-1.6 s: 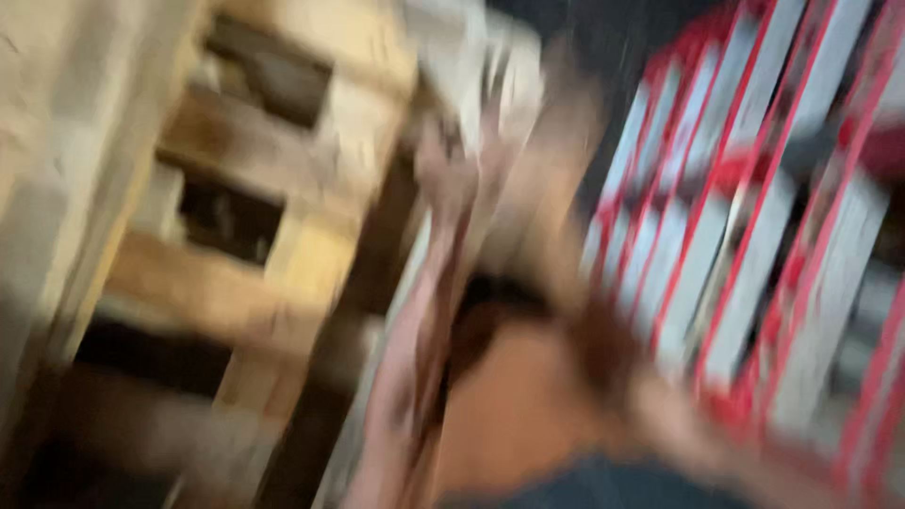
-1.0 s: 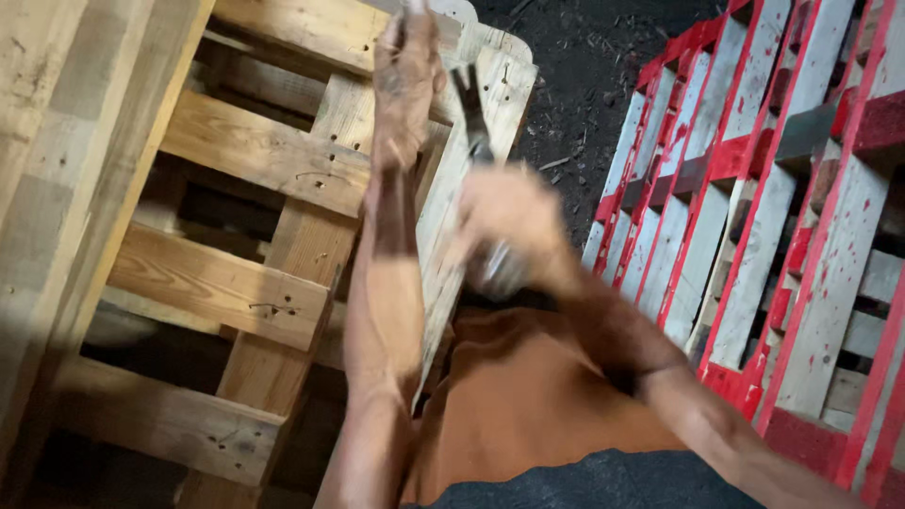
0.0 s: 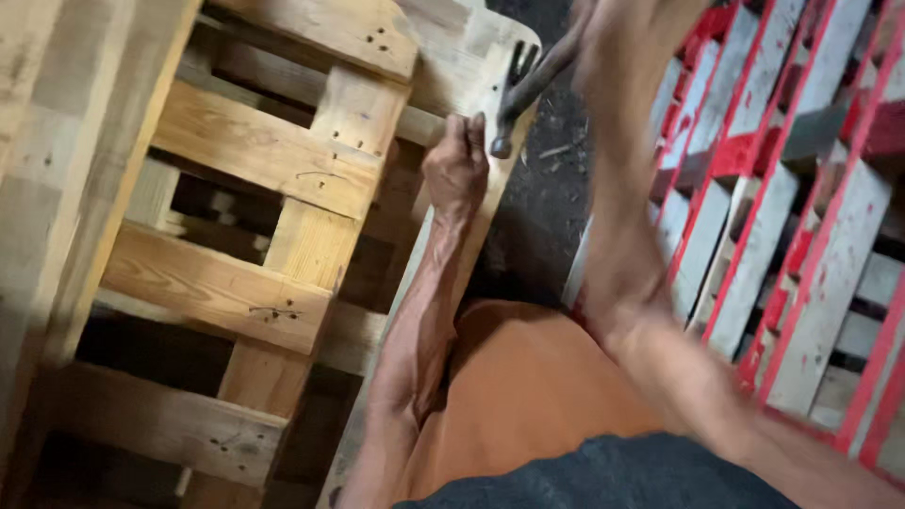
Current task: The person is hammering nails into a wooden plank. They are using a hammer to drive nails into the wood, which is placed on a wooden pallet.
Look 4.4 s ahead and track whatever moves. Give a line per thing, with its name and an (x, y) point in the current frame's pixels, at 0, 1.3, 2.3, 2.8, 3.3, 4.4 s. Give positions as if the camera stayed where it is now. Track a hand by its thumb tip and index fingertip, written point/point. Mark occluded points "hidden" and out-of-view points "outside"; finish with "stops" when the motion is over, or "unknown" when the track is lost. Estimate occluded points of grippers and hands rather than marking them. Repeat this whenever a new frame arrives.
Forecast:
metal claw hammer: (554, 64) (381, 309) (335, 476) outside outside (394, 475)
left hand: (482, 132)/(470, 149) (281, 353)/(290, 322) outside (284, 507)/outside outside (342, 500)/(365, 471)
right hand: outside/(569, 22) (380, 214)/(369, 241) unknown

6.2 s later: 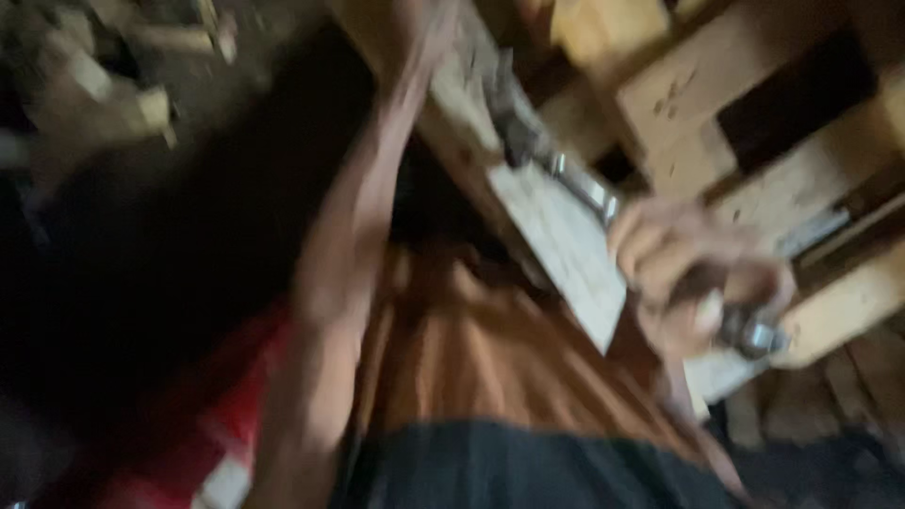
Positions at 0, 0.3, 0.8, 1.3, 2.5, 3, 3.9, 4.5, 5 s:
metal claw hammer: (591, 191) (584, 203) (530, 45) (556, 159) outside outside outside outside outside
left hand: outside (478, 46)/(473, 85) outside outside outside outside outside outside outside
right hand: (712, 312)/(714, 297) (675, 314)/(649, 299) outside (701, 190)/(656, 217) outside outside outside outside outside

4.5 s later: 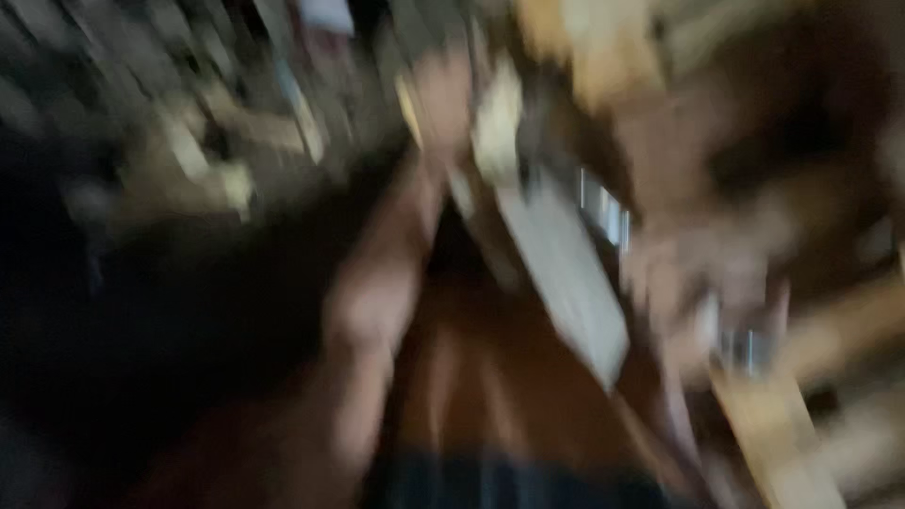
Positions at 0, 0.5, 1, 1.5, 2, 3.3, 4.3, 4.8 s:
metal claw hammer: (611, 219) (599, 173) (531, 25) (533, 0) (571, 61) hidden (597, 212) (539, 103)
left hand: (458, 75)/(449, 73) (481, 21)/(498, 40) outside/(451, 16) outside/(444, 18) outside outside/(472, 1) (507, 55)/(512, 88) outside
right hand: (663, 264)/(667, 266) (671, 267)/(664, 251) outside outside (610, 52)/(620, 94) unknown

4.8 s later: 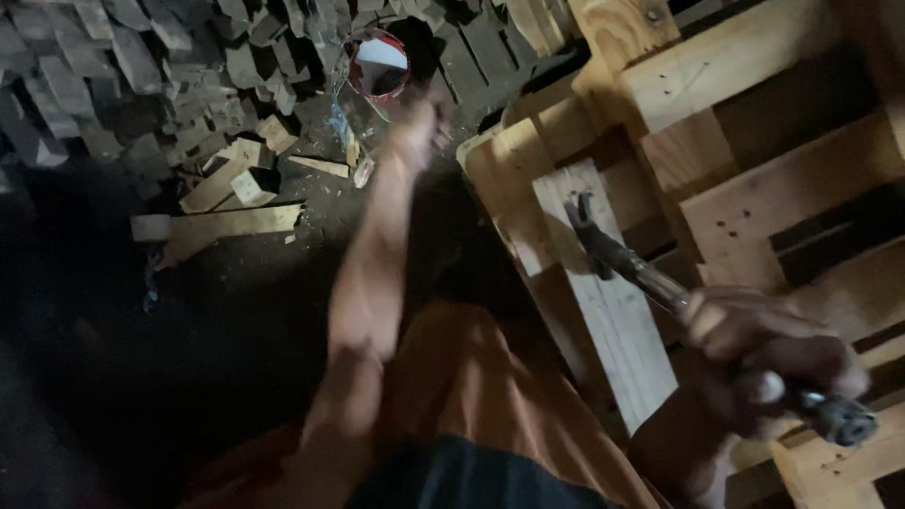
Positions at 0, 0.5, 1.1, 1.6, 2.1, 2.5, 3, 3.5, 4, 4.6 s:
metal claw hammer: (665, 290) (597, 218) (709, 391) (730, 458) outside outside (876, 438) (788, 301) (781, 237) (706, 197)
pale plank with dark knot: (651, 410) (651, 410) (651, 410) (651, 410) outside (763, 280) (701, 206) (677, 106) hidden hidden
left hand: (437, 89)/(445, 100) (421, 12)/(415, 30) (694, 235)/(691, 241) (815, 495)/(866, 481) (645, 471)/(724, 471) (713, 190)/(780, 179) (664, 304)/(639, 291) (662, 185)/(653, 185) outside (545, 5)/(551, 7)
right hand: (758, 375)/(754, 365) (633, 288)/(639, 294) outside/(766, 491) (657, 448)/(651, 458) outside outside (781, 453)/(771, 465) (721, 352)/(713, 361) (716, 289)/(722, 283) (657, 252)/(657, 265)

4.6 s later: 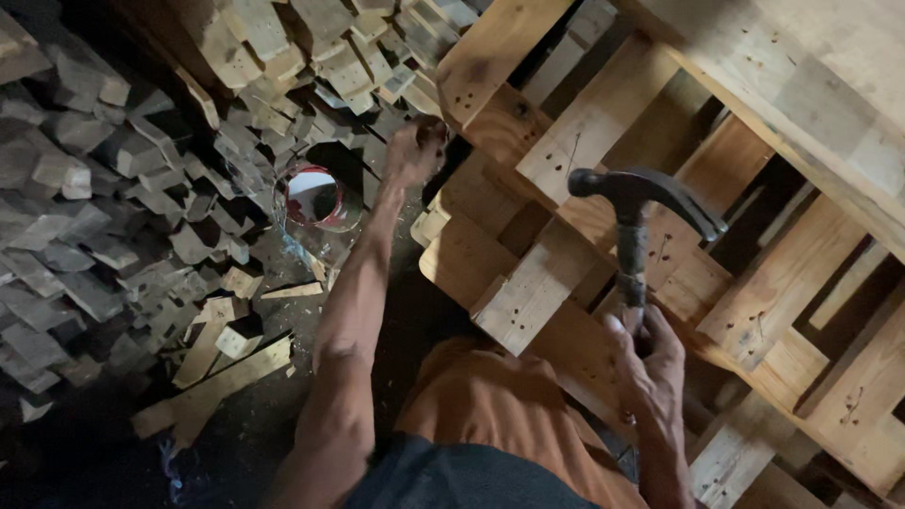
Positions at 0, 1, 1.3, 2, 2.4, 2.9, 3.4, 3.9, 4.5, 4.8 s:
metal claw hammer: (632, 262) outside outside outside outside outside outside (801, 184) (762, 479) (725, 499)
light cracked plank with clipped corners: hidden hidden hidden hidden hidden hidden hidden outside outside (878, 282)
left hand: (434, 133)/(439, 130) outside outside (286, 14)/(267, 15) (299, 13)/(274, 6) (384, 19)/(374, 20) (396, 27)/(392, 22) (750, 57)/(781, 22) (874, 134)/outside (745, 218)/(768, 214)
right hand: (615, 323)/(621, 331) (325, 27)/(338, 13) outside outside (342, 11)/(352, 11) outside outside (752, 214)/(770, 217) (717, 466)/(704, 484) (679, 476)/(665, 491)

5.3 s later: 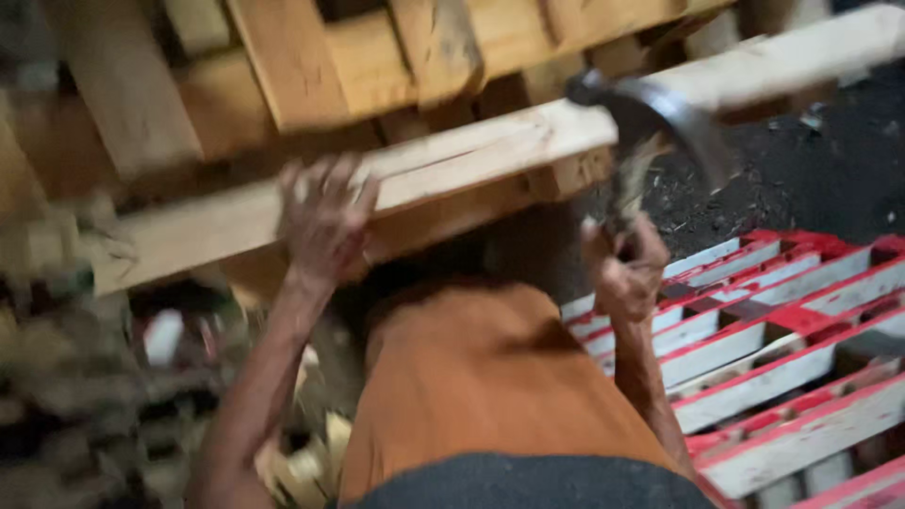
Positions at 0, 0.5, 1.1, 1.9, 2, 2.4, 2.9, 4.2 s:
metal claw hammer: (626, 184) (474, 200) (247, 234) (240, 227) (251, 199) (278, 197) (311, 181) (279, 230)
light cracked plank with clipped corners: (516, 144) (512, 156) (474, 172) (454, 184) (451, 176) (458, 177) (435, 203) (443, 195)
left hand: (375, 199)/(367, 174) (443, 179)/(425, 130) (398, 173)/(351, 130) (396, 194)/(348, 147) (399, 199)/(350, 150) (395, 202)/(352, 151) (391, 200)/(340, 155) (381, 189)/(345, 149)
right hand: (588, 225)/(598, 237) (482, 258)/(490, 250) (298, 273)/(251, 217) (306, 250)/(245, 214) (319, 243)/(269, 192) (352, 236)/(301, 201) (367, 245)/(357, 205) (330, 258)/(279, 222)

